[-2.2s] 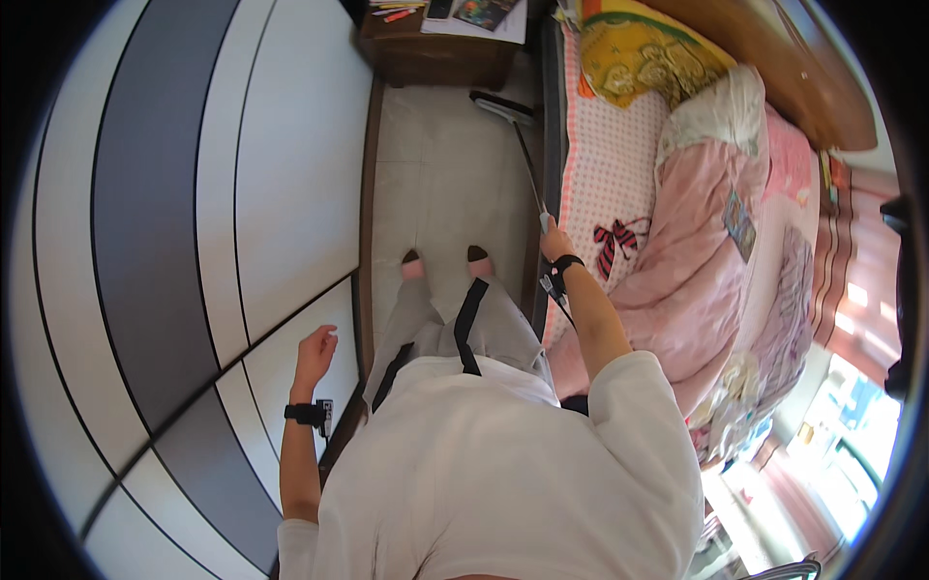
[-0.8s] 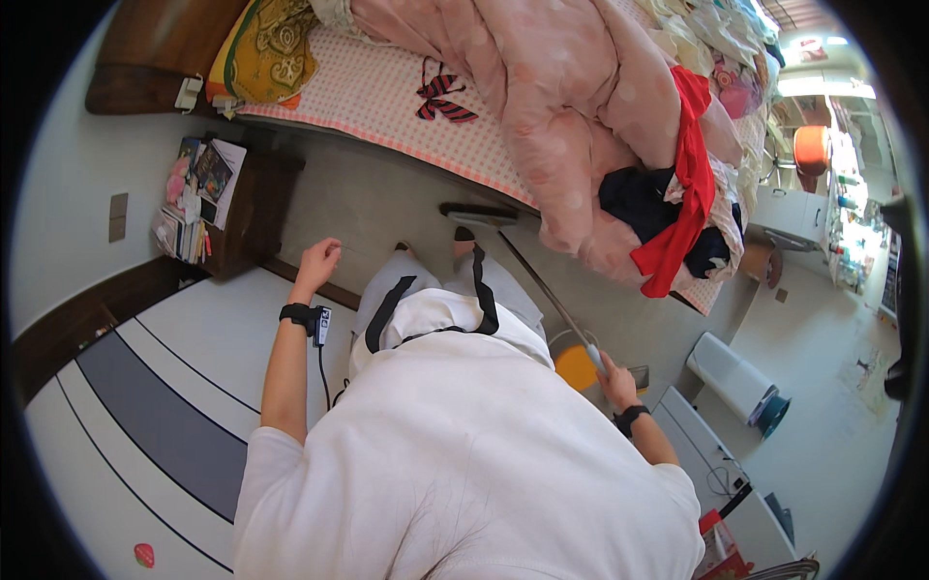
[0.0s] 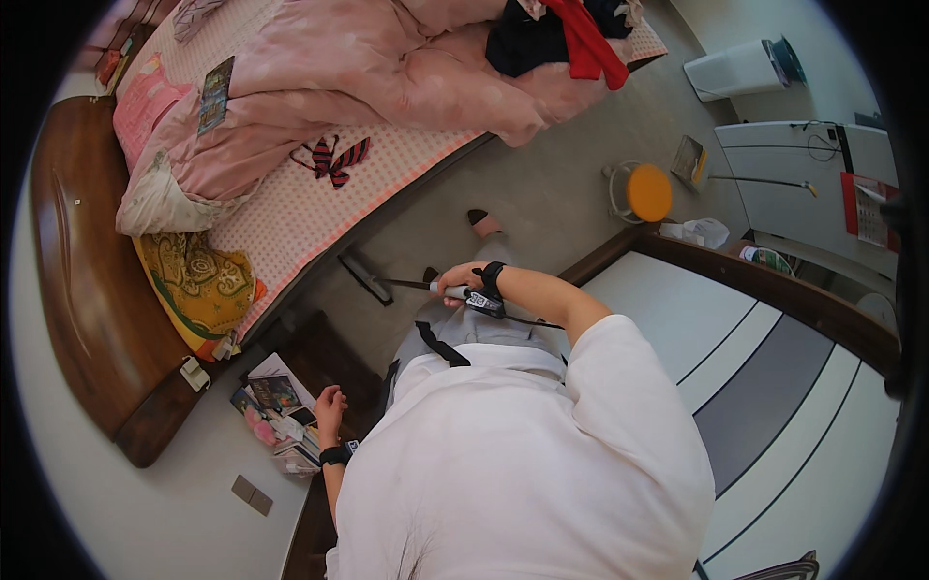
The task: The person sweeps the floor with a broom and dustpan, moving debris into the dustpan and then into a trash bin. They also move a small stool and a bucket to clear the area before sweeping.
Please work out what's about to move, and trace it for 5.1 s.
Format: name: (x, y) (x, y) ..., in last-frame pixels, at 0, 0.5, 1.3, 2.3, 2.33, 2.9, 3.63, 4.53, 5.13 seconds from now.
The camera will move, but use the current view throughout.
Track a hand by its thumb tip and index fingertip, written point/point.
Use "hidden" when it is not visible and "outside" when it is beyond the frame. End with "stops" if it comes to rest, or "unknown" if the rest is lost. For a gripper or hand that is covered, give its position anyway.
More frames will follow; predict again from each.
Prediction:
gray broom with dark bristles: (399, 283) (511, 243) (605, 182) (687, 136) (688, 135) (647, 111) (608, 99) (597, 137) (612, 181)
small wheeled stool with orange seat: (647, 191) (647, 191) (647, 191) (647, 191) (647, 191) (647, 191) (645, 205) (547, 267) (547, 267)
left hand: (338, 391)/(340, 385) (338, 335)/(340, 329) (401, 248)/(402, 245) (526, 79)/(525, 81) (551, 77)/(548, 80) (629, 113)/(628, 116) (595, 78)/(589, 81) (603, 63)/(596, 67) (637, 131)/(623, 138)
right hand: (439, 292)/(442, 294) (571, 274)/(574, 278) (634, 230)/(629, 234) (681, 182)/(677, 179) (681, 177)/(677, 175) (642, 183)/(633, 179) (618, 228)/(615, 225) (531, 218)/(528, 214) (581, 165)/(575, 166)

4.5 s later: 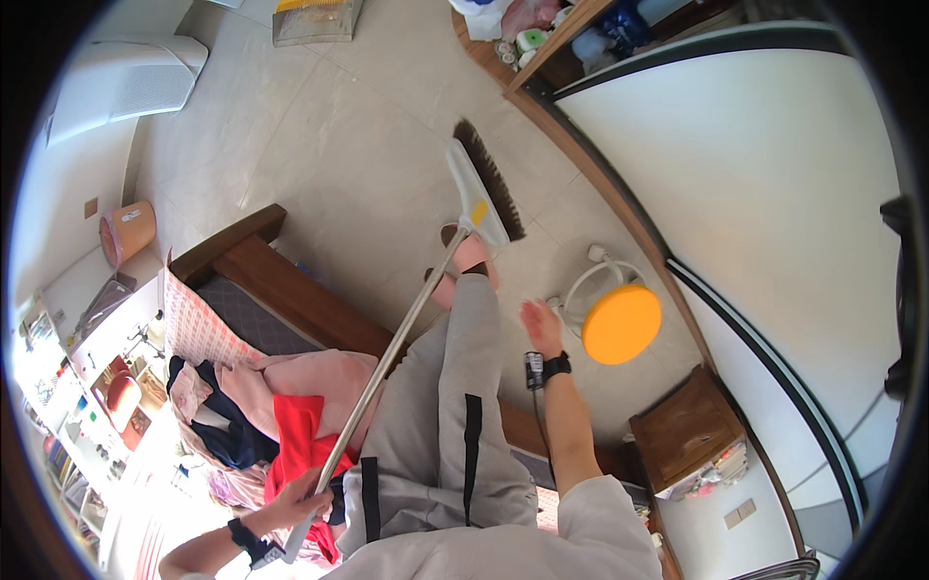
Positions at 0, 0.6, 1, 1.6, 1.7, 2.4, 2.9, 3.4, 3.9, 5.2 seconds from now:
gray broom with dark bristles: (399, 338) (478, 336) (337, 250) (327, 336) (327, 351) (174, 209) (180, 138) (75, 223) (75, 278) (116, 206)
left hand: (331, 498)/(336, 483) (398, 472)/(411, 434) (229, 456)/(236, 382) (246, 544)/(253, 510) (231, 520)/(234, 492) (135, 509)/(118, 480) (63, 324)/(51, 272) unknown
right hand: (542, 307)/(535, 303) (458, 336)/(461, 336) (372, 227)/(375, 232) (370, 309)/(369, 314) (371, 313)/(371, 321) (253, 198)/(258, 211) (261, 146)/(268, 147) (146, 217)/(147, 221) (111, 283)/(109, 280) (108, 221)/(132, 197)

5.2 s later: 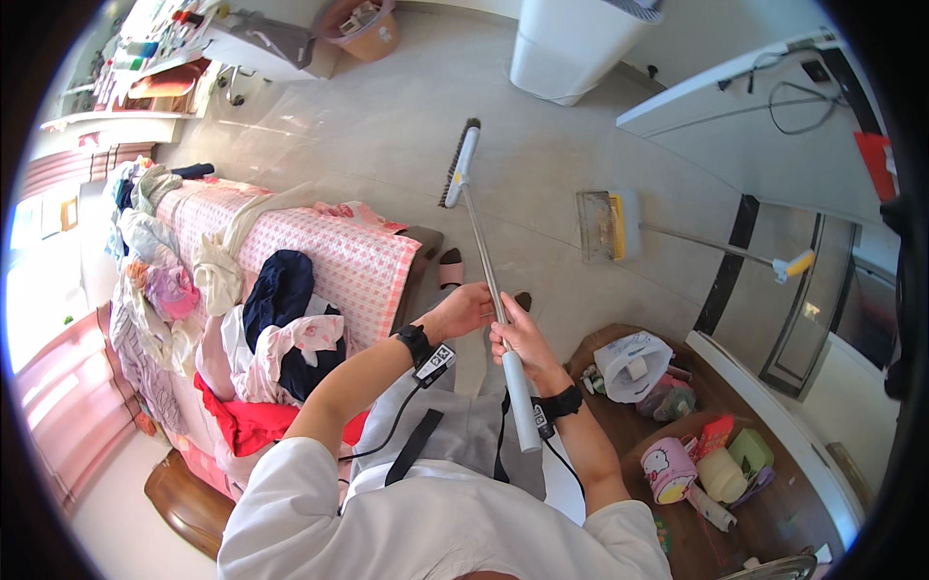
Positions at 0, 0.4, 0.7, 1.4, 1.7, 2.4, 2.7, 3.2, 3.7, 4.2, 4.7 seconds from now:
gray broom with dark bristles: (486, 267) (389, 219) (320, 194) (365, 155) (444, 161) (531, 275) (528, 205) (522, 282) (499, 254) (494, 266) (608, 356)
left hand: (493, 293)/(501, 290) (406, 232)/(405, 230) (347, 211)/(350, 210) (391, 208)/(392, 198) (452, 237)/(449, 221) (517, 370)/(520, 351) (508, 266)/(506, 260) (473, 353)/(478, 349) (490, 341)/(483, 333) (481, 333)/(477, 330) (565, 388)/(561, 384)
right hand: (495, 324)/(498, 296) (422, 300)/(417, 297) (363, 286)/(364, 282) (381, 239)/(386, 236) (428, 264)/(432, 261) (498, 419)/(502, 413) (500, 308)/(497, 303) (498, 382)/(483, 380) (485, 384)/(478, 389) (480, 357)/(476, 358) (563, 447)/(564, 449)

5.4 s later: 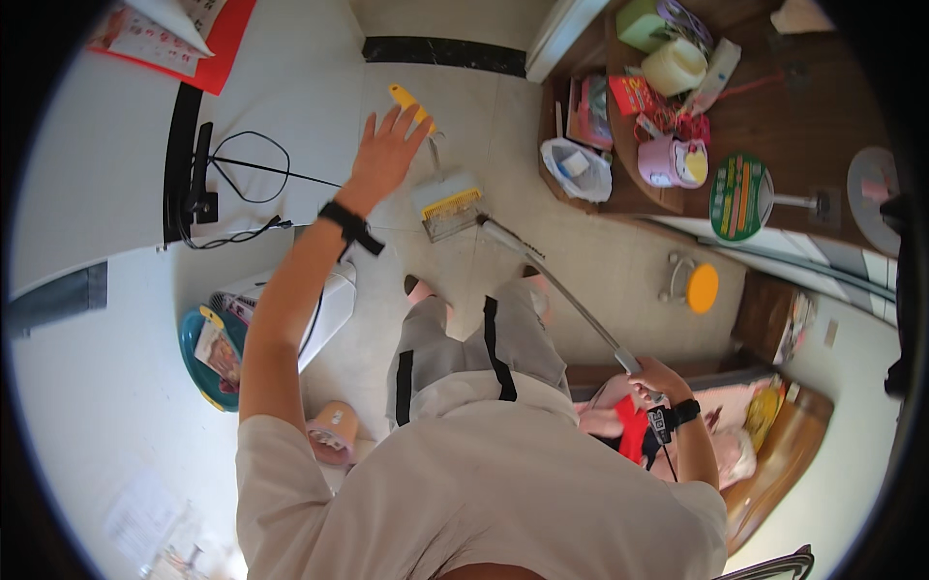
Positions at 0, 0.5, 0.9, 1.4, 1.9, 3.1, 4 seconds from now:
gray broom with dark bristles: (563, 291) (542, 342) (490, 320) (459, 292) (510, 240) (456, 308) (440, 313)
gray and yellow long-handled dustpan: (449, 204) (447, 206) (413, 207) (392, 228) (402, 264) (399, 287) (391, 300)
left hand: (400, 148)/(425, 119) (370, 175)/(377, 159) (311, 248)/(302, 239) (292, 307)/(277, 305) (326, 356)/(315, 356) (343, 380)/(332, 376) (336, 395)/(326, 395)
right hand: (630, 380)/(632, 377) (540, 401)/(537, 400) (460, 361)/(465, 353) (442, 331)/(445, 335) (517, 298)/(519, 298) (482, 361)/(482, 360) (466, 367)/(470, 363)

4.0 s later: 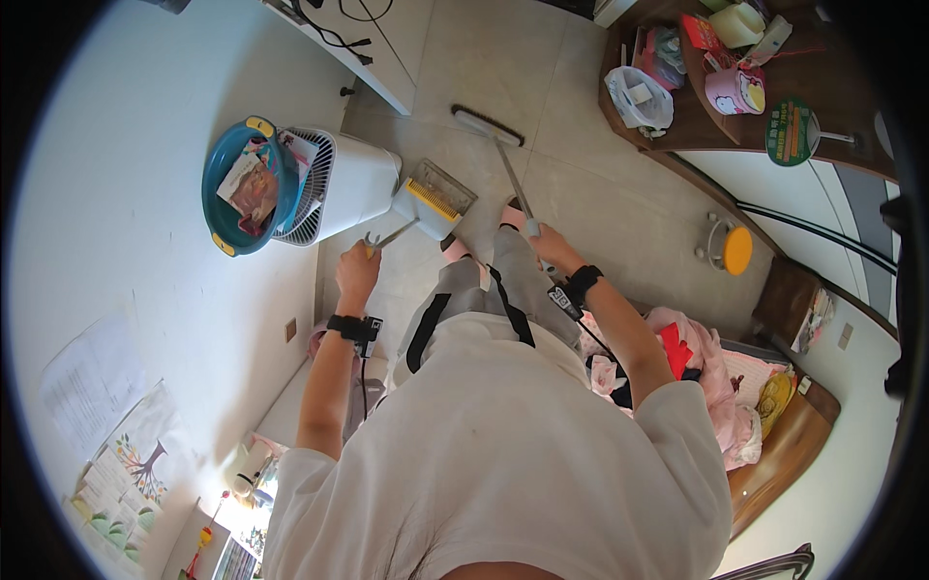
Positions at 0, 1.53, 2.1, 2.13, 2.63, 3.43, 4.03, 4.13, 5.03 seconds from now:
gray broom with dark bristles: (512, 177) (528, 198) (611, 103) (614, 99) (601, 21) outside outside outside hidden
gray and yellow long-handled dustpan: (434, 200) (437, 189) (516, 83) (522, 75) outside outside outside outside outside
left hand: (379, 249)/(366, 250) (384, 232)/(368, 235) (413, 130)/(405, 134) (417, 121)/(410, 123) (446, 3)/(439, 5) outside outside outside unknown
right hand: (532, 239)/(534, 238) (582, 259)/(580, 262) (605, 150)/(607, 144) (603, 144)/(608, 136) (577, 21)/(578, 19) outside outside outside unknown

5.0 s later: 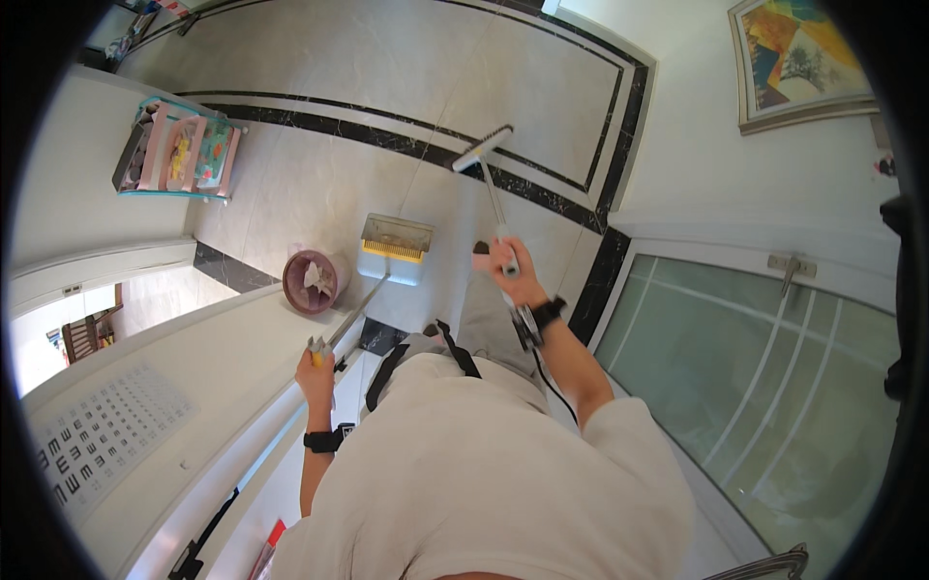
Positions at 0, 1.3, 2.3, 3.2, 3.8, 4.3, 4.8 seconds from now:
gray broom with dark bristles: (492, 196) (481, 99) (424, 51) (441, 90) (459, 113) (467, 113) (472, 66)
gray and yellow long-handled dustpan: (395, 248) (383, 168) (392, 161) (395, 171) (401, 159) (346, 119) (346, 119)
left hand: (329, 356)/(320, 349) (325, 267)/(316, 270) (423, 286)/(416, 295) (405, 259)/(395, 268) (406, 228)/(394, 234) (383, 132)/(363, 109) outside/(299, 34)
right hand: (508, 241)/(499, 241) (492, 119)/(499, 122) (458, 72)/(459, 72) (511, 61)/(491, 59) (529, 113)/(517, 107) (541, 111)/(530, 104) (521, 83)/(522, 84)

